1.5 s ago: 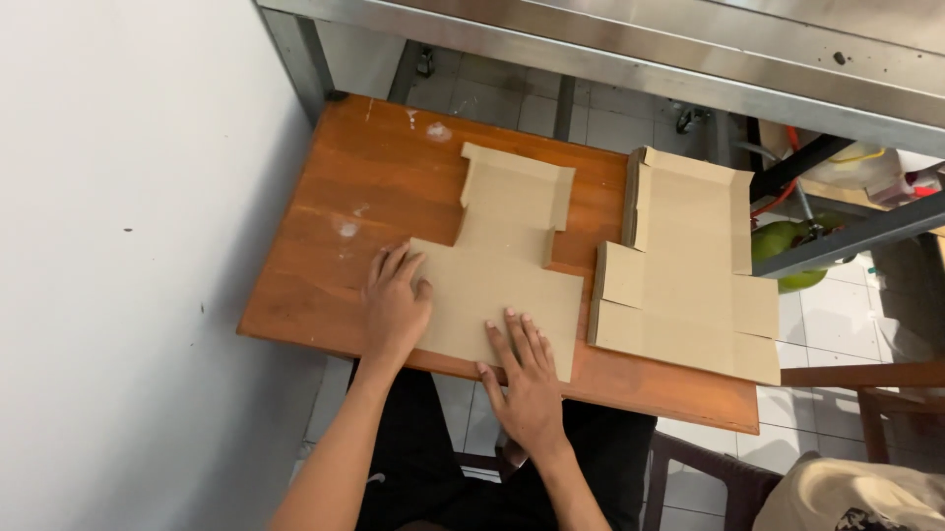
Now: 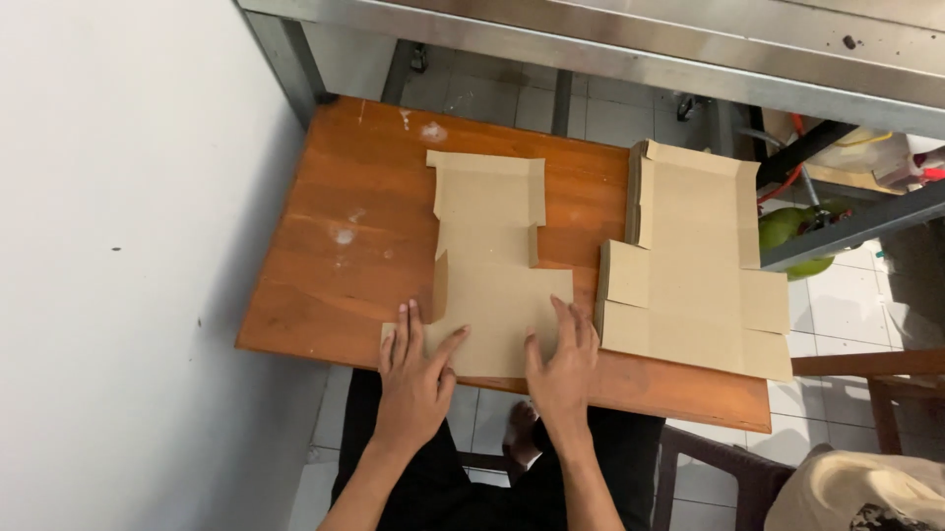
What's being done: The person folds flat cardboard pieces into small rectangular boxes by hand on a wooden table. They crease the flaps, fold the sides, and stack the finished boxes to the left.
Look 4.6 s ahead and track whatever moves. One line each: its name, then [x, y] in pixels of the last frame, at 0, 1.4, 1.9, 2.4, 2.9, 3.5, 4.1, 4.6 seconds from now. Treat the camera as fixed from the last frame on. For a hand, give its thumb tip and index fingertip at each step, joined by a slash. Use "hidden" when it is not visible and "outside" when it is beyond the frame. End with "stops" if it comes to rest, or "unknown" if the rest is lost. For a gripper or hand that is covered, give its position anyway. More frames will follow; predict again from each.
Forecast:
brown cardboard box blank: [487, 265] [483, 267] [481, 266] [485, 268] [485, 282] [502, 261] [487, 237] [492, 236]
left hand: [443, 365]/[466, 326] [446, 362]/[466, 325] [443, 364]/[462, 324] [428, 381]/[444, 354] [412, 382]/[425, 373] [432, 296]/[423, 255] [447, 281]/[426, 210] [440, 279]/[441, 235]
right hand: [534, 331]/[552, 299] [490, 321]/[496, 294] [501, 365]/[512, 330] [532, 395]/[537, 371] [549, 393]/[535, 377] [571, 348]/[564, 316] [558, 301]/[547, 265] [546, 277]/[560, 233]

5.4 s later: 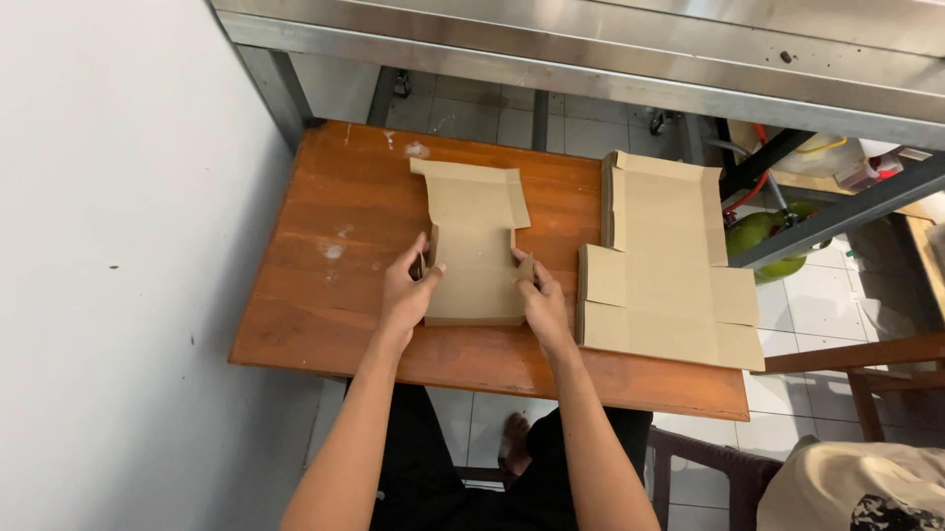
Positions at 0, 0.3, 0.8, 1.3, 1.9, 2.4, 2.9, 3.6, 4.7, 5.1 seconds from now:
brown cardboard box blank: [474, 248] [478, 250] [485, 246] [476, 280] [474, 288] [471, 279] [473, 275] [478, 268] [480, 268] [465, 259]
left hand: [441, 269]/[424, 237] [457, 255]/[436, 237] [443, 240]/[439, 220] [426, 249]/[439, 225] [439, 287]/[431, 234] [445, 292]/[410, 236] [431, 281]/[415, 244] [418, 272]/[414, 240] [456, 295]/[430, 241] [479, 330]/[444, 246]
right hand: [516, 280]/[511, 248] [513, 274]/[523, 249] [519, 247]/[533, 226] [546, 261]/[525, 247] [519, 282]/[529, 249] [518, 284]/[526, 253] [518, 283]/[525, 255] [520, 283]/[532, 256] [507, 295]/[526, 264] [484, 313]/[501, 265]

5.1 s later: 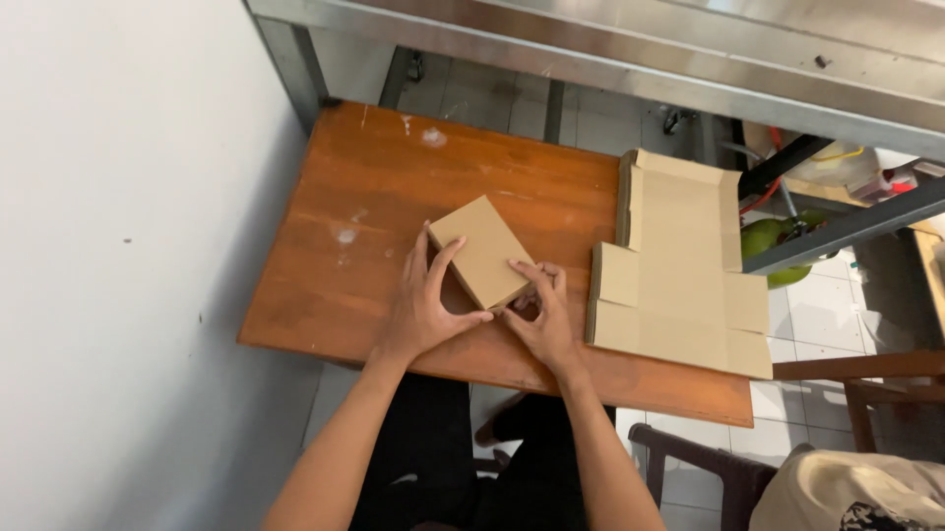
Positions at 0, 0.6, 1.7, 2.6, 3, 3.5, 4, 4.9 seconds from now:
left hand: [493, 325]/[462, 238] [488, 324]/[470, 247] [428, 261]/[439, 233] [447, 290]/[456, 230] [448, 270]/[446, 221] [464, 286]/[485, 266] [468, 288]/[487, 271] [483, 303]/[456, 262]
right hand: [497, 308]/[517, 261] [498, 306]/[513, 260] [514, 295]/[513, 258] [513, 299]/[524, 243] [513, 292]/[536, 245] [510, 301]/[514, 259] [508, 300]/[502, 271] [506, 302]/[533, 258]

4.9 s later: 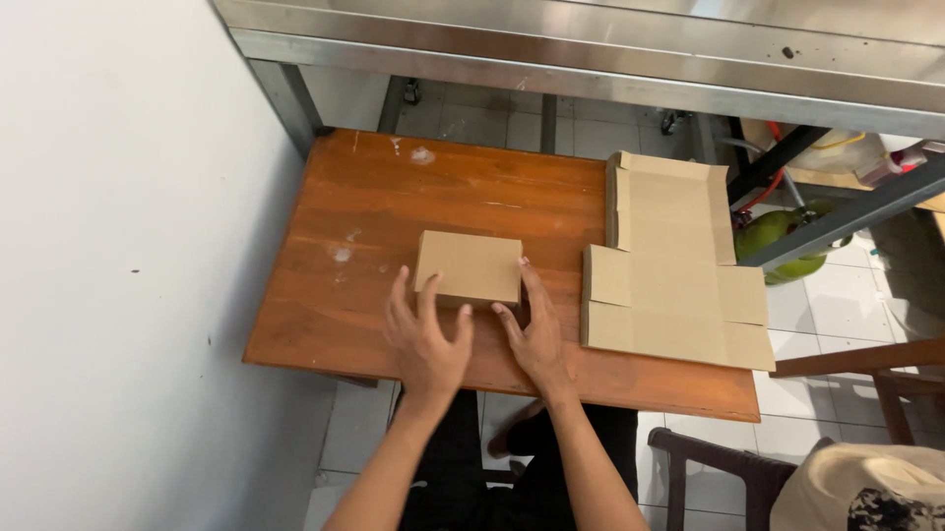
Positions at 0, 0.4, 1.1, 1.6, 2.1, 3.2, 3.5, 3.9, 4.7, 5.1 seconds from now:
brown cardboard box blank: [468, 268] [471, 260] [362, 173] [342, 147] stops
brown cardboard box blank: [673, 261] [673, 261] [673, 261] [673, 261] [673, 261] [675, 262] [634, 269] [479, 284] [482, 275] [480, 276]
left hand: [469, 308]/[440, 269] [518, 304]/[470, 263] [400, 199]/[351, 168] [381, 178]/[331, 145] [425, 278]/[411, 241] [418, 271]/[411, 250] [417, 268]/[410, 249] [406, 263]/[409, 250] [468, 324]/[476, 299] [465, 325]/[473, 298]
right hand: [495, 306]/[518, 261] [493, 317]/[517, 279] [500, 304]/[508, 276] [502, 300]/[508, 279] [514, 298]/[509, 289] [673, 306]/[665, 304] [546, 293]/[552, 293] [456, 357]/[461, 330] [514, 341]/[546, 307] [477, 325]/[489, 301]

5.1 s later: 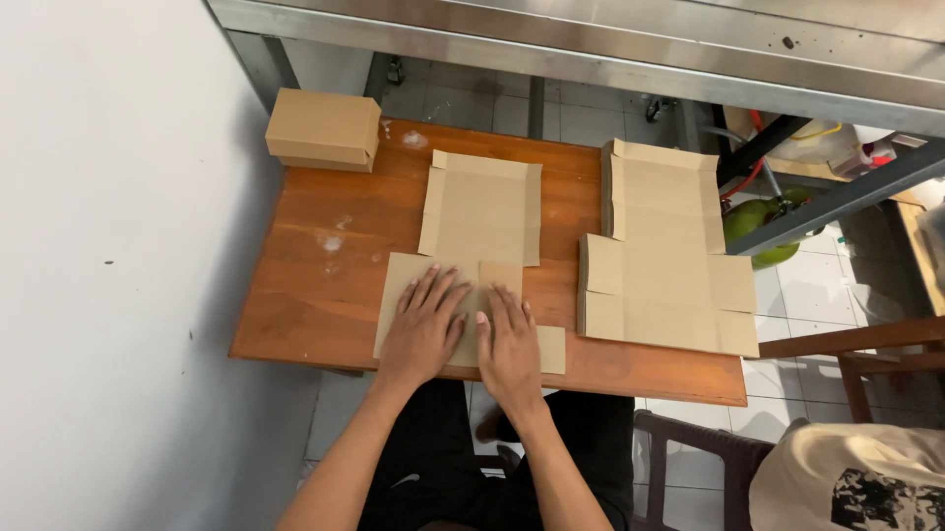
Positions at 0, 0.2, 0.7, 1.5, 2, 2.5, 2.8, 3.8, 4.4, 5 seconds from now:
left hand: [464, 314]/[472, 287] [463, 315]/[477, 293] [456, 315]/[474, 289] [442, 295]/[429, 258] [476, 339]/[450, 293] [396, 363]/[368, 334] [437, 374]/[430, 343] [491, 394]/[496, 358] [448, 377]/[446, 325] [413, 299]/[425, 274]
right hand: [476, 314]/[488, 290] [482, 294]/[500, 267] [467, 376]/[479, 345] [496, 313]/[501, 285] [497, 314]/[502, 286] [499, 315]/[506, 285] [500, 316]/[506, 286] [506, 319]/[507, 290] [494, 370]/[490, 335] [422, 328]/[426, 300]

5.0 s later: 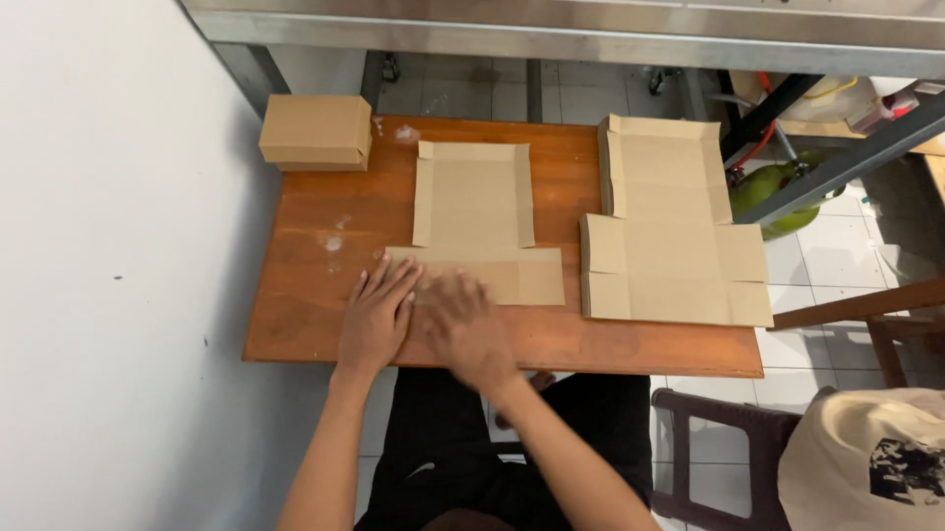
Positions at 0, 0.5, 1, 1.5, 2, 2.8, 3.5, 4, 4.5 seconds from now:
left hand: [412, 293]/[423, 268] [399, 298]/[422, 264] [401, 348]/[420, 336] [440, 352]/[447, 321] [441, 351]/[446, 320] [449, 333]/[438, 313] [462, 311]/[450, 277] stops
right hand: [423, 321]/[425, 293] [528, 358]/[539, 315] [572, 365]/[574, 343] [491, 354]/[508, 315] [479, 402]/[501, 354] [540, 319]/[556, 290] [481, 302]/[480, 286] [504, 317]/[496, 288] [466, 326]/[486, 288]

